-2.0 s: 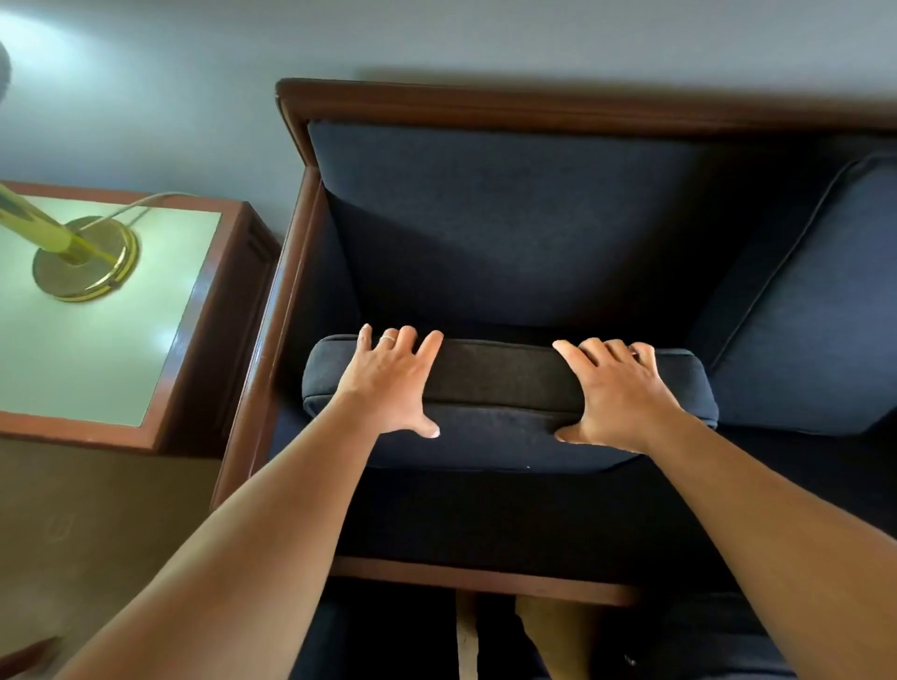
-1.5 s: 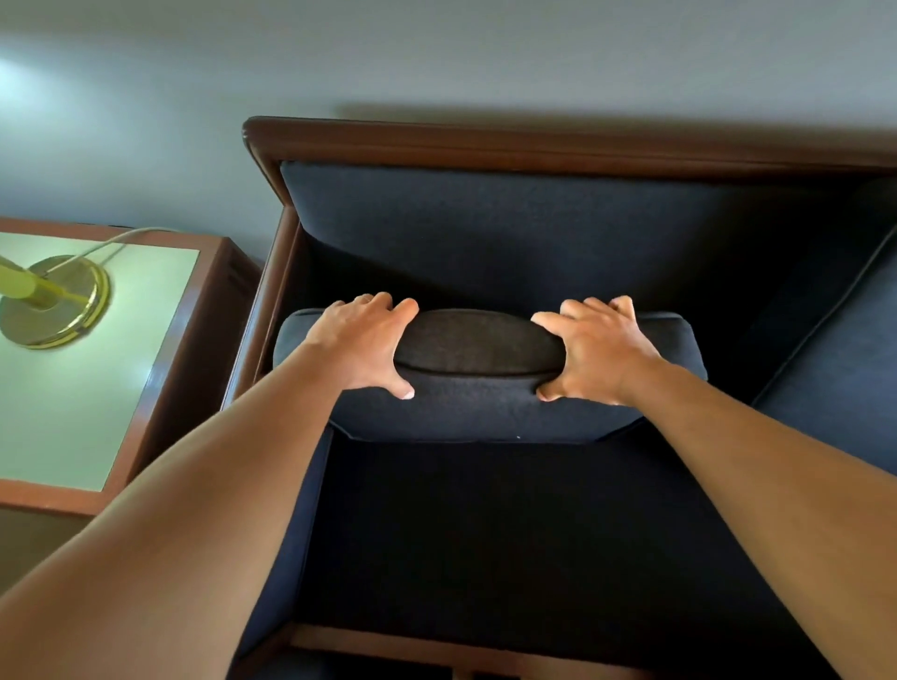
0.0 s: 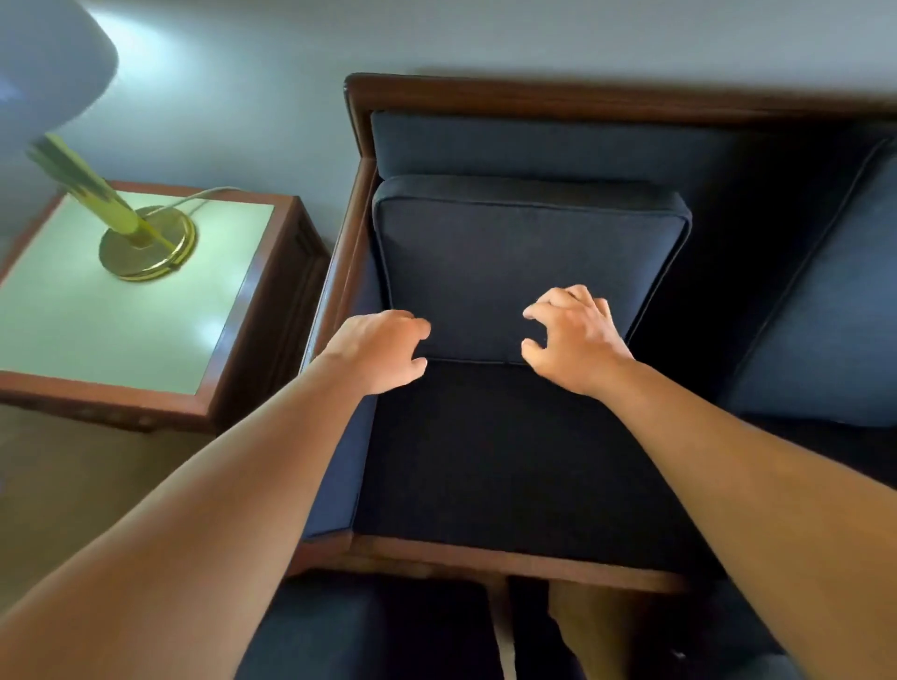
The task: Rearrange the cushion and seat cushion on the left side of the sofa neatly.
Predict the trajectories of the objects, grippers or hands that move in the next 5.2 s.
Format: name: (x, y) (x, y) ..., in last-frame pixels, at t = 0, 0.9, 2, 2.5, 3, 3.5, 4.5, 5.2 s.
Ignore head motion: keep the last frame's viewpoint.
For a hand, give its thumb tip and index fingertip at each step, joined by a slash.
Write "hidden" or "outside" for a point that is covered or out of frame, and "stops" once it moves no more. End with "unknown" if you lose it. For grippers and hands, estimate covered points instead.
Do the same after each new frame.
navy seat cushion: (371, 631) outside (321, 649) outside outside (529, 548) (503, 526) (517, 556)
left hand: (424, 353)/(421, 333) outside outside/(252, 606) outside/(340, 663) outside/(458, 587) (449, 459)/(462, 416) (490, 430)/(469, 376) (504, 589)/(487, 532)
right hand: (525, 335)/(527, 309) outside outside/(368, 611) outside/(467, 666) outside/(606, 631) (615, 474)/(572, 426) (524, 440)/(544, 384) (561, 578)/(561, 519)

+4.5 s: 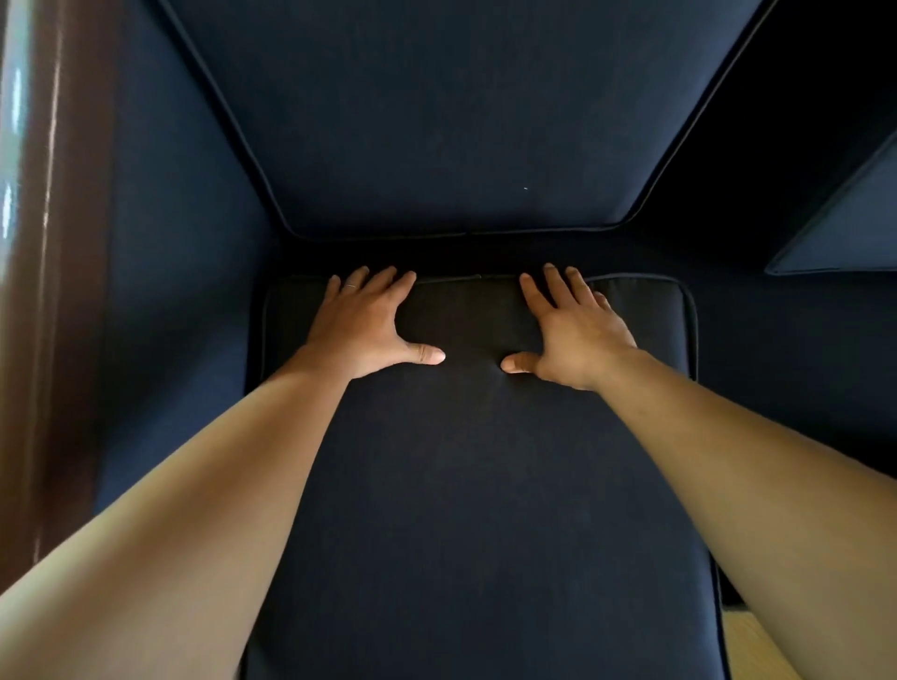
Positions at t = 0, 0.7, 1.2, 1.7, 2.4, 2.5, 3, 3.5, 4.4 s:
navy back cushion: (462, 84) (462, 84) (462, 84) (462, 84) (462, 84) (462, 84) (462, 84) (462, 84) (476, 39)
navy seat cushion: (476, 484) (499, 539) (489, 514) (483, 453) (472, 365) (469, 362) (469, 373) stops
left hand: (446, 352)/(408, 266) (483, 590)/(453, 508) outside/(439, 628) outside/(440, 598) (451, 638)/(443, 510) (451, 639)/(444, 510) (483, 584)/(451, 492) (453, 253)/(445, 192) outside
right hand: (501, 360)/(527, 268) (565, 569)/(562, 480) outside/(527, 651) outside/(528, 622) (553, 631)/(523, 534) (560, 636)/(523, 534) (555, 588)/(534, 504) (566, 245)/(575, 218) outside

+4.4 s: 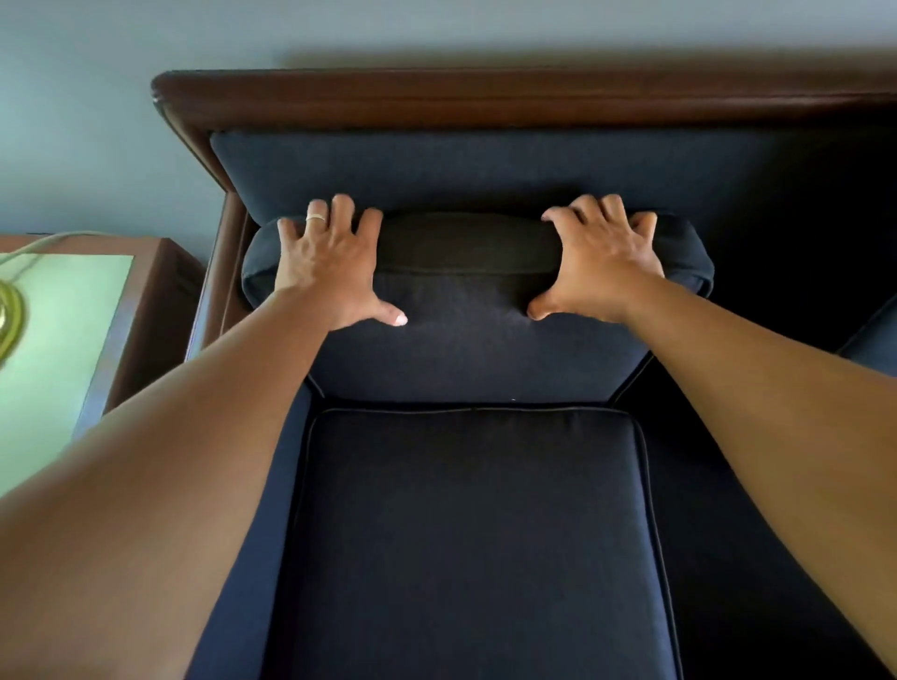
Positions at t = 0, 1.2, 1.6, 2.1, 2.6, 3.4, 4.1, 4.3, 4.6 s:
navy back cushion: (474, 308) (471, 332) (477, 331) (478, 317) stops
navy seat cushion: (469, 554) (469, 554) (469, 554) (469, 554) (469, 554) (469, 554) (476, 556) (476, 550) (470, 507)
left hand: (406, 323)/(370, 216) (344, 389)/(336, 245) (389, 286)/(366, 159) (387, 249)/(369, 158) (442, 359)/(418, 260) outside outside outside outside/(421, 631)
right hand: (524, 315)/(546, 220) (585, 359)/(591, 275) (548, 284)/(562, 170) (534, 264)/(549, 163) (588, 374)/(580, 270) outside outside outside outside/(530, 648)

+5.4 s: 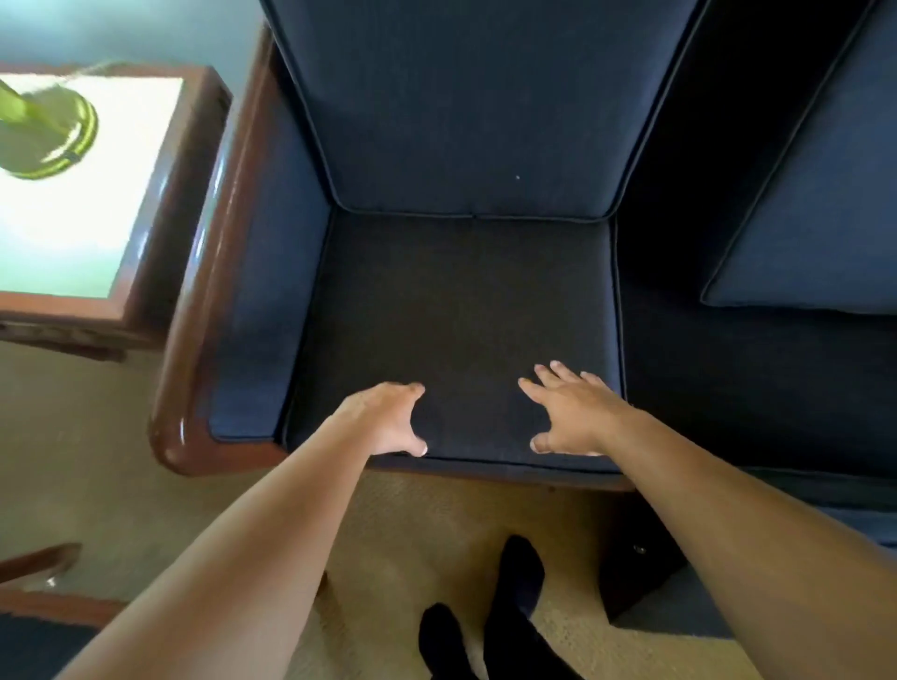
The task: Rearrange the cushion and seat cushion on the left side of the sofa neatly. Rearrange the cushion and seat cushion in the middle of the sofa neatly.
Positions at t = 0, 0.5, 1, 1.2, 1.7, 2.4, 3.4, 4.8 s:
navy back cushion: (479, 91) (479, 91) (481, 104) (482, 114) (479, 121) (460, 113) stops
navy back cushion: (820, 189) (820, 189) (820, 189) (820, 189) (820, 189) (820, 189) (820, 189) (816, 242)
left hand: (424, 446)/(420, 378) (409, 119)/(400, 102) outside (367, 11)/outside outside outside outside outside
right hand: (531, 438)/(520, 371) (540, 119)/(544, 84) outside (570, 3)/outside outside outside outside outside

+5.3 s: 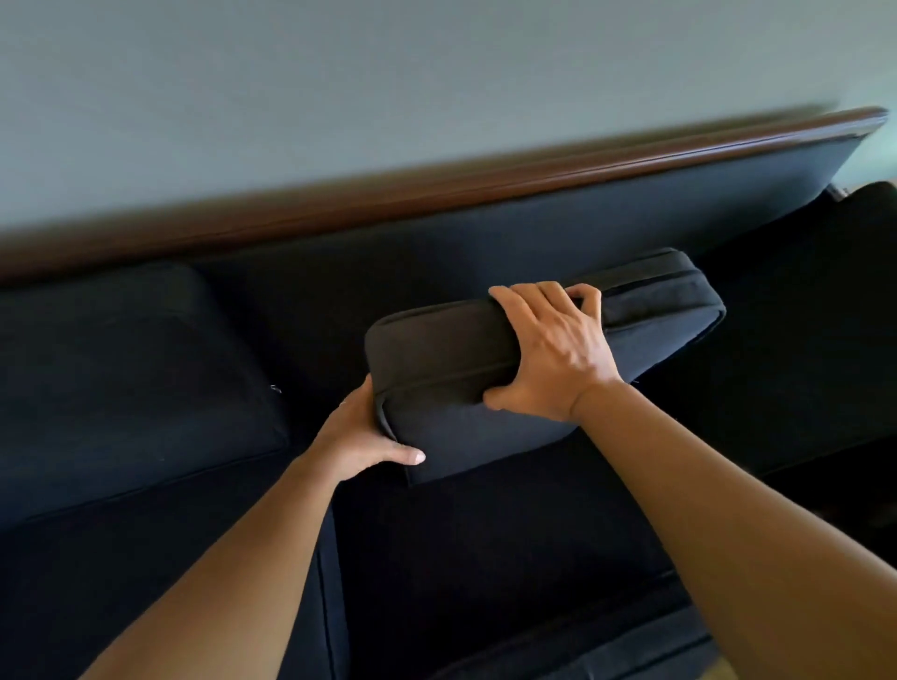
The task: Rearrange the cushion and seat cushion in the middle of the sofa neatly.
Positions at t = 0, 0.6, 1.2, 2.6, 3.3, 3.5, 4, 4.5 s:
navy back cushion: (526, 372) (545, 366) (460, 440) (462, 368) (451, 345) (405, 307) stops
navy seat cushion: (617, 652) (617, 652) (617, 652) (617, 652) (617, 652) (617, 652) (617, 652) outside
left hand: (428, 461)/(407, 383) (488, 410)/(479, 357) (561, 514)/(569, 435) (375, 383)/(360, 326) (372, 357)/(362, 295) (417, 400)/(406, 342) (530, 597)/(511, 559) outside/(497, 646)
right hand: (483, 394)/(496, 296) (664, 395)/(683, 309) (677, 561)/(697, 490) (487, 348)/(462, 286) (475, 346)/(470, 282) (479, 377)/(480, 321) (567, 570)/(553, 524) outside/(594, 606)

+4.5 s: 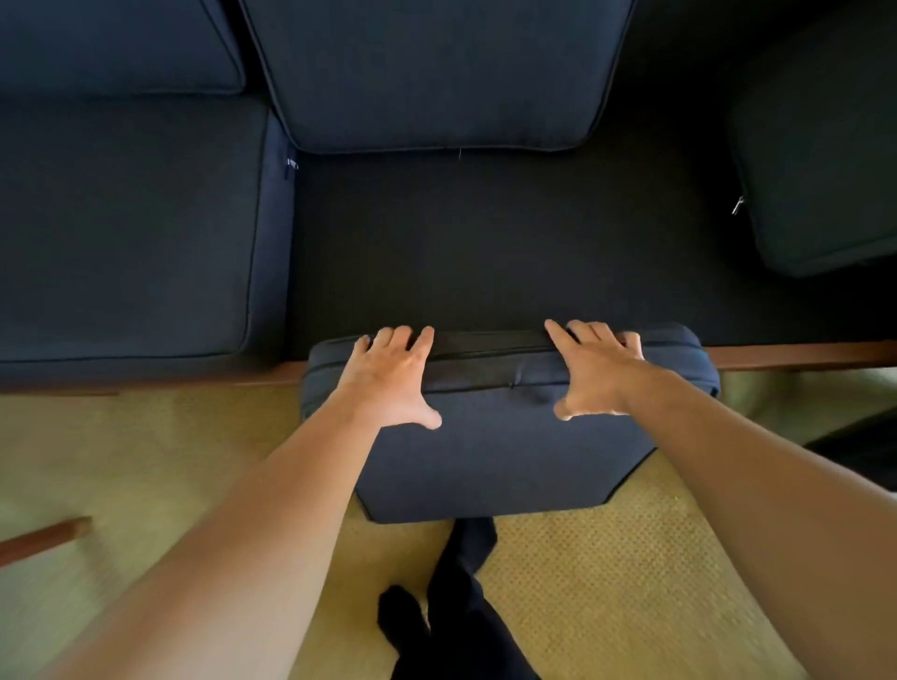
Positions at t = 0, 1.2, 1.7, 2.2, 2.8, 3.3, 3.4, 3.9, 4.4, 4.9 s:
navy seat cushion: (502, 428) (461, 656) (465, 255) (462, 273) (464, 324) (464, 324) (461, 325) (462, 310) (457, 261) (462, 247)
left hand: (439, 423)/(427, 326) (334, 453)/(358, 331) (369, 179)/(377, 147) (390, 158)/(384, 143) (417, 247)/(400, 204) (434, 429)/(427, 360) (439, 470)/(431, 388) (419, 489)/(425, 387) (417, 422)/(426, 323) (439, 407)/(427, 327)
right hand: (561, 415)/(551, 320) (627, 447)/(586, 378) (557, 179)/(539, 153) (494, 150)/(484, 140) (482, 237)/(477, 198) (497, 429)/(491, 357) (500, 467)/(489, 383) (510, 483)/(493, 390) (507, 419)/(482, 327) (511, 406)/(483, 325)

